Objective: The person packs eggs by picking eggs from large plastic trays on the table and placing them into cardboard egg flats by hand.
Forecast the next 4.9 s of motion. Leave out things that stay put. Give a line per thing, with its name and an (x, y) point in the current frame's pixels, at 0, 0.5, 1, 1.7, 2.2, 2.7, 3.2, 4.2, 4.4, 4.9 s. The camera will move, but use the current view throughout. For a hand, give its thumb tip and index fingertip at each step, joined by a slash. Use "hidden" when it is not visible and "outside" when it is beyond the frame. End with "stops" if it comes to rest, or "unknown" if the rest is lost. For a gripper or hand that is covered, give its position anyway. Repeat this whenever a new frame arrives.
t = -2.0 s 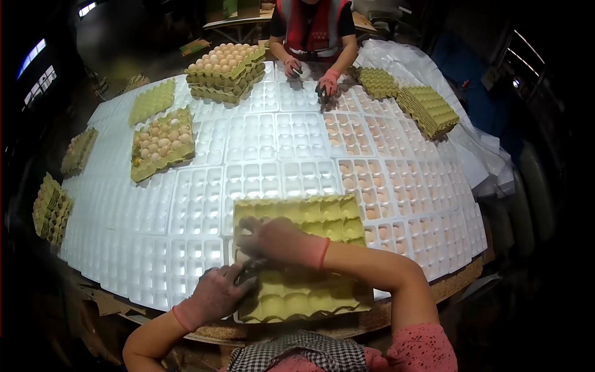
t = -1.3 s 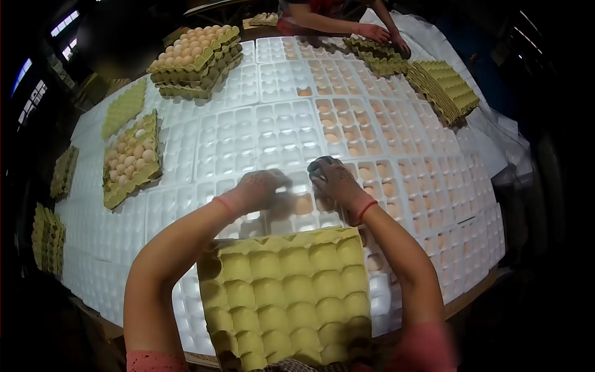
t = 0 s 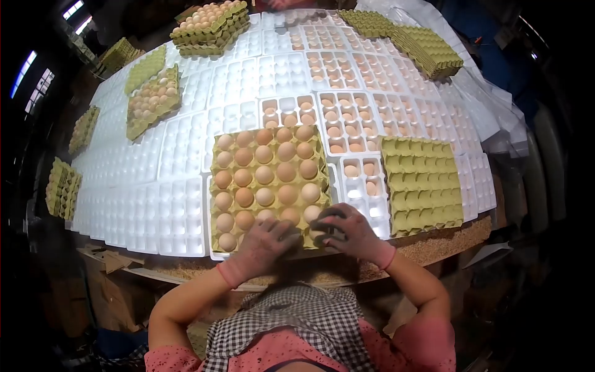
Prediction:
left hand: (285, 252)/(295, 230) (282, 208)/(289, 191) (225, 102)/(233, 92) (163, 75)/(158, 78) (275, 89)/(276, 80) (223, 125)/(227, 99) (251, 140)/(256, 122) (264, 69)/(263, 63) (256, 86)/(255, 77) (222, 129)/(229, 105)
right hand: (320, 242)/(315, 229) (329, 205)/(331, 167) (293, 103)/(297, 84) (310, 107)/(308, 95) (275, 63)/(279, 60) (280, 137)/(280, 126) (317, 117)/(318, 113) (308, 80)/(312, 73) (311, 89)/(311, 78) (263, 147)/(261, 134)

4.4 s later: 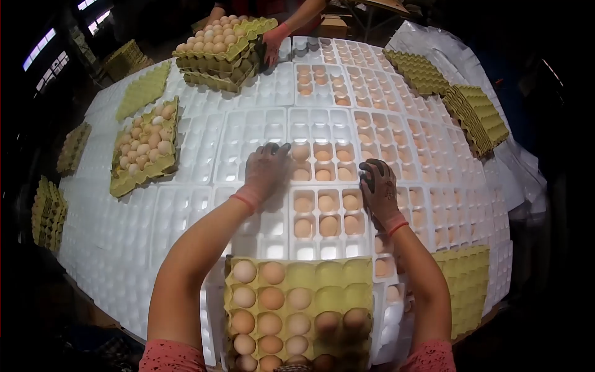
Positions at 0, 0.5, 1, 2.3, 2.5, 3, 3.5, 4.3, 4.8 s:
left hand: (286, 162)/(286, 146) (243, 271)/(255, 241) (235, 287)/(235, 271) (217, 283)/(209, 254) (216, 297)/(210, 273) (215, 310)/(214, 294) (195, 269)/(192, 245) (200, 216)/(199, 190) (234, 358)/(244, 348)
right hand: (363, 180)/(366, 165) (309, 320)/(306, 298) (364, 344)/(375, 307) (245, 292)/(237, 273) (243, 284)/(234, 266) (297, 351)/(297, 321) (264, 252)/(266, 223) (232, 173)/(233, 164) (304, 366)/(302, 345)

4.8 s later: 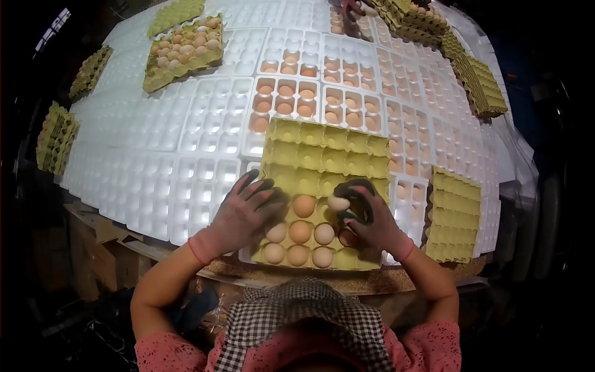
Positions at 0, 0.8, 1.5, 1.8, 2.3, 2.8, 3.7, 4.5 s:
brown egg: (303, 206) (304, 123) (280, 43) hidden hidden hidden hidden hidden
pale egg: (323, 257) (323, 257) (323, 257) (323, 257) (323, 257) (323, 257) (354, 259) hidden
brown egg: (297, 255) (297, 255) (297, 255) (297, 255) (297, 255) (297, 255) (332, 257) hidden
left hand: (268, 220)/(282, 202) (261, 227)/(272, 200) (222, 79)/(219, 63) (245, 55)/(241, 53) (231, 142)/(240, 116) (266, 270)/(278, 251) (349, 276)/(365, 246) (357, 193)/(362, 155)
right hand: (341, 222)/(343, 191) (314, 136)/(313, 103) (278, 39)/(288, 38) (244, 37)/(254, 32) (342, 100)/(336, 91) (341, 250)/(340, 228) (396, 243)/(410, 229) (400, 260)/(427, 239)

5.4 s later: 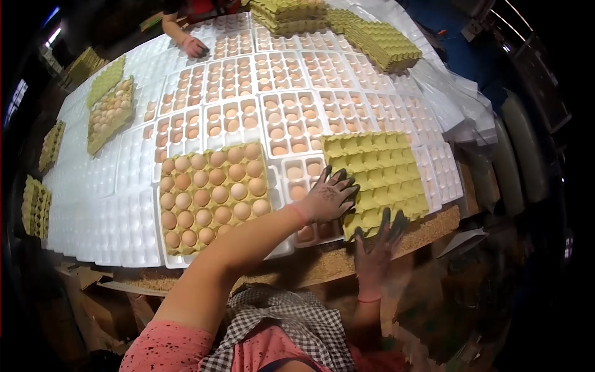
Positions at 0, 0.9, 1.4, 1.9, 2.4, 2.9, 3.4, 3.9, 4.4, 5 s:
green cardboard egg flat: (376, 184) (346, 185) stops
left hand: (351, 206)/(355, 187) (174, 231)/(152, 205) (218, 227)/(228, 218) (245, 218)/(244, 211) (186, 142)/(185, 134) (161, 139)/(164, 123) (209, 180)/(218, 166) (201, 164)/(204, 149) (118, 171)/(115, 163) (159, 192)/(164, 176)
right hand: (353, 236)/(387, 210) (257, 223)/(267, 197) (268, 208)/(276, 192) (255, 201)/(252, 178) (224, 136)/(232, 125) (236, 162)/(230, 151) (257, 162)/(256, 141) (235, 157)/(230, 141) (136, 169)/(136, 163) (187, 190)/(174, 179)

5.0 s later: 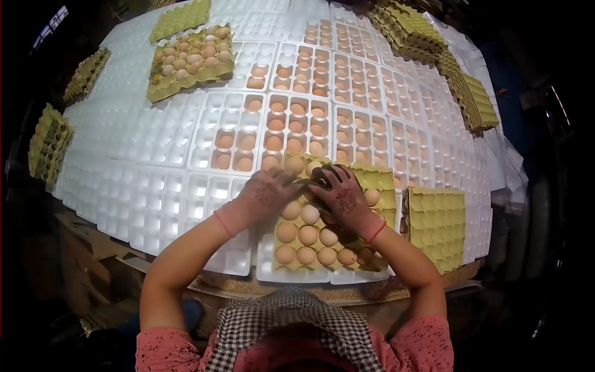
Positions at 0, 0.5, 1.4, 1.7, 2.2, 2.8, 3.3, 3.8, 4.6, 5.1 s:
left hand: (287, 198)/(300, 181) (297, 175)/(304, 146) (198, 91)/(196, 83) (210, 86)/(209, 76) (237, 108)/(236, 92) (284, 222)/(298, 202) (287, 253)/(296, 234) (214, 210)/(213, 196) (282, 267)/(292, 250) (310, 253)/(316, 231)
right hand: (320, 203)/(311, 187) (322, 175)/(314, 156) (230, 111)/(227, 99) (220, 89)/(224, 78) (259, 82)/(256, 74) (375, 187)/(363, 179) (341, 227)/(337, 206) (247, 210)/(245, 206) (339, 246)/(333, 232) (349, 263)/(352, 235)

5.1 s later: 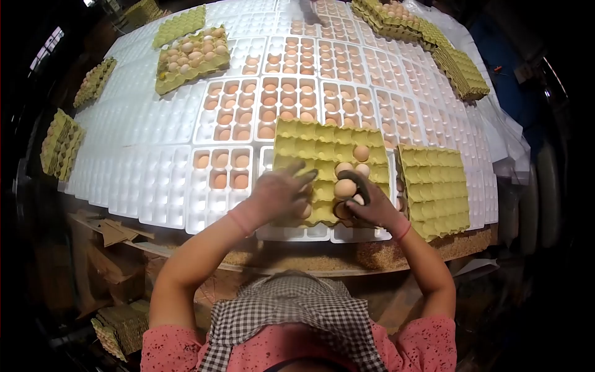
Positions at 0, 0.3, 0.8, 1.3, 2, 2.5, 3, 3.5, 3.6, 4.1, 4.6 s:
green cardboard egg flat: (331, 173) (331, 173) (331, 173) (331, 173) (331, 173) (331, 173) (331, 173) (331, 173) (331, 173) (332, 173) (484, 146)
brown egg: (361, 211) (361, 211) (361, 211) (361, 211) (361, 211) (361, 211) (361, 211) (355, 211) (349, 203) (167, 65) hidden
left hand: (303, 200)/(307, 178) (239, 175)/(232, 149) (196, 222)/(186, 203) (246, 213)/(232, 179) (257, 176)/(248, 154) (167, 217)/(155, 202) (183, 203)/(178, 183) (243, 196)/(249, 169) (267, 196)/(274, 169) (168, 64)/(162, 56) (165, 91)/(158, 80)
right hand: (342, 206)/(342, 180) (304, 215)/(307, 200) (220, 213)/(216, 204) (356, 185)/(349, 165) (376, 198)/(375, 177) (231, 211)/(226, 192) (177, 171)/(173, 157) (347, 223)/(344, 200) (339, 219)/(340, 187) (252, 197)/(269, 168) (422, 206)/(426, 163)

